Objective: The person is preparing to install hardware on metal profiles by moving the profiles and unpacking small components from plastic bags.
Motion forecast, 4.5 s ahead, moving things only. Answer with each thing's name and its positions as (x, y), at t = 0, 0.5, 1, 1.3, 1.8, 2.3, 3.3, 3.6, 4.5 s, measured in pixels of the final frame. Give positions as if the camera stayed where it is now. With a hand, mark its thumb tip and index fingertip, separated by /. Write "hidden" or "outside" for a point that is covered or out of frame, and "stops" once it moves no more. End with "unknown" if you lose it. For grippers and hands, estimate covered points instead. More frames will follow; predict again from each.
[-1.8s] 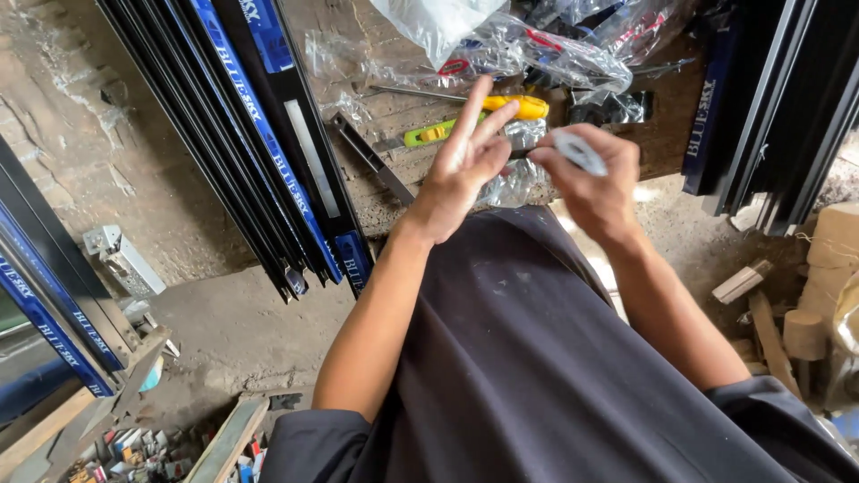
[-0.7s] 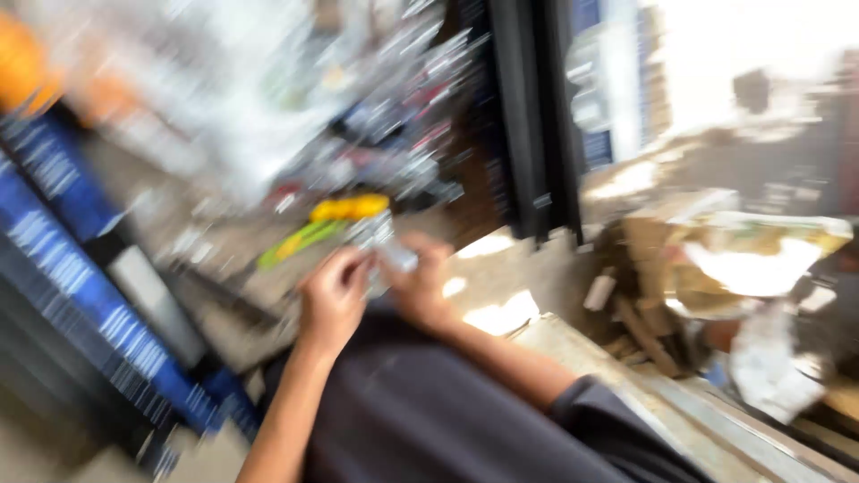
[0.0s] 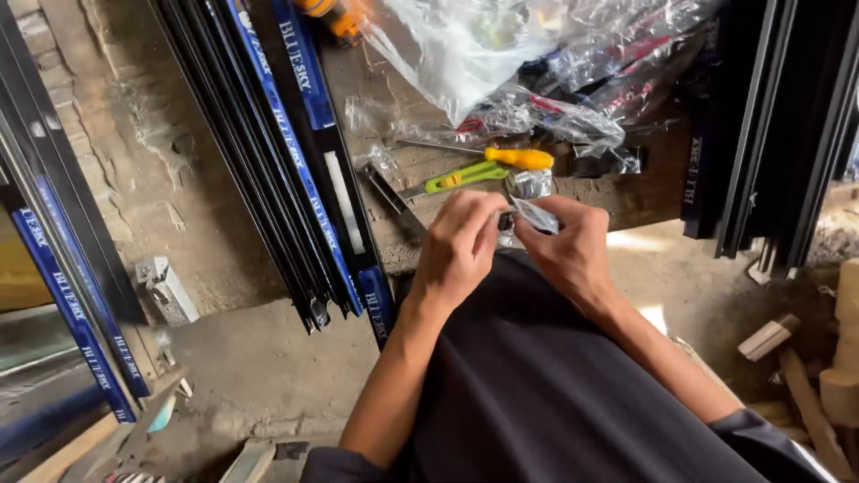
small clear zip bag of screws: (536, 215) (529, 225) (552, 276) (539, 294) (543, 290) (548, 222) (536, 222) (552, 212) (530, 211)
small clear bag of dark hardware: (506, 223) (495, 232) (494, 254) (495, 260) (498, 269) (481, 235) (478, 254) (485, 244) (496, 235)
left hand: (497, 213)/(512, 206) (495, 243)/(494, 245) (483, 255)/(483, 263) (496, 269)/(497, 271) (491, 273)/(495, 277) (463, 248)/(467, 256) (465, 252)/(461, 240) (449, 240)/(449, 229) (488, 257)/(496, 240)
right hand: (519, 224)/(524, 213) (513, 229)/(514, 213) (510, 261)/(500, 251) (508, 273)/(500, 267) (512, 269)/(509, 263) (505, 236)/(496, 219) (500, 226)/(498, 245) (504, 216)/(498, 232) (503, 210)/(483, 213)

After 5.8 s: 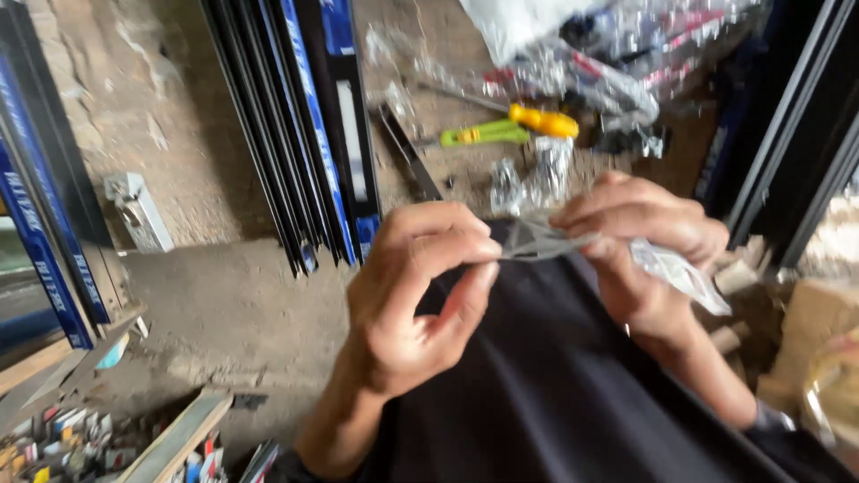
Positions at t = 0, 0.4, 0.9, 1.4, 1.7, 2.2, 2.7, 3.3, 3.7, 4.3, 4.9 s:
small clear zip bag of screws: (675, 275) (653, 268) (606, 260) (613, 251) (596, 268) (533, 324) (671, 173) (502, 207) (460, 228) (475, 239) (479, 235)
small clear bag of dark hardware: (540, 240) (544, 247) (526, 244) (534, 233) (541, 246) (498, 275) (595, 181) (525, 183) stops
left hand: (501, 290)/(494, 262) (516, 264)/(514, 240) (517, 238)/(517, 250) (511, 234)/(509, 240) (525, 252)/(524, 252) (501, 283)/(502, 294) (446, 248)/(428, 220) (447, 237)/(435, 194) (435, 234)/(437, 221) (444, 252)/(456, 253) (450, 245)/(465, 229)
right hand: (593, 265)/(579, 268) (571, 243)/(567, 237) (542, 234)/(541, 238) (561, 219)/(558, 226) (552, 238)/(551, 247) (517, 290)/(504, 292) (619, 173)/(616, 175) (503, 247)/(475, 223) (491, 277)/(457, 222) (498, 228)/(493, 217) (513, 223)/(513, 212)

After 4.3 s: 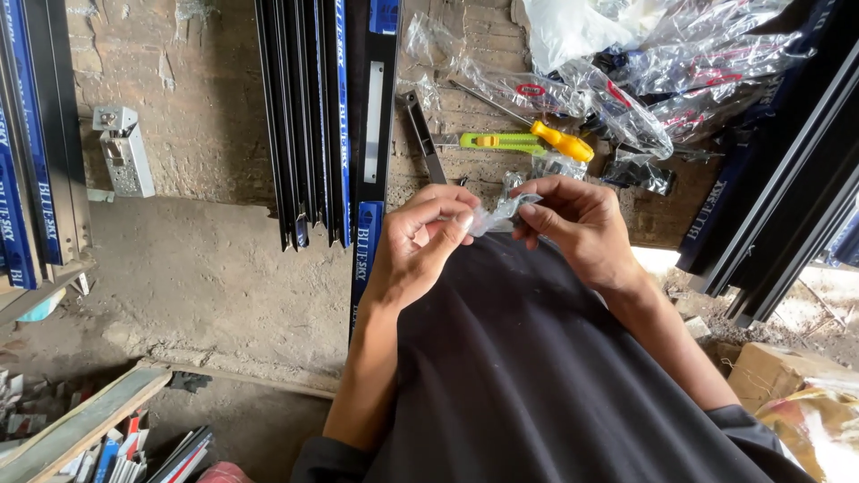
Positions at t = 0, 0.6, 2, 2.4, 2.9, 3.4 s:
small clear zip bag of screws: (499, 215) (503, 212) (526, 207) (525, 219) (500, 249) (585, 177)
left hand: (472, 220)/(481, 224) (472, 217)/(492, 202) (520, 222)/(524, 199) (512, 228)/(524, 216) (492, 251)/(497, 243) (433, 223)/(432, 213)
right hand: (521, 209)/(517, 198) (538, 206)/(540, 195) (570, 192)/(556, 189) (558, 208)/(552, 189) (504, 254)/(491, 227) (598, 185)/(592, 158)

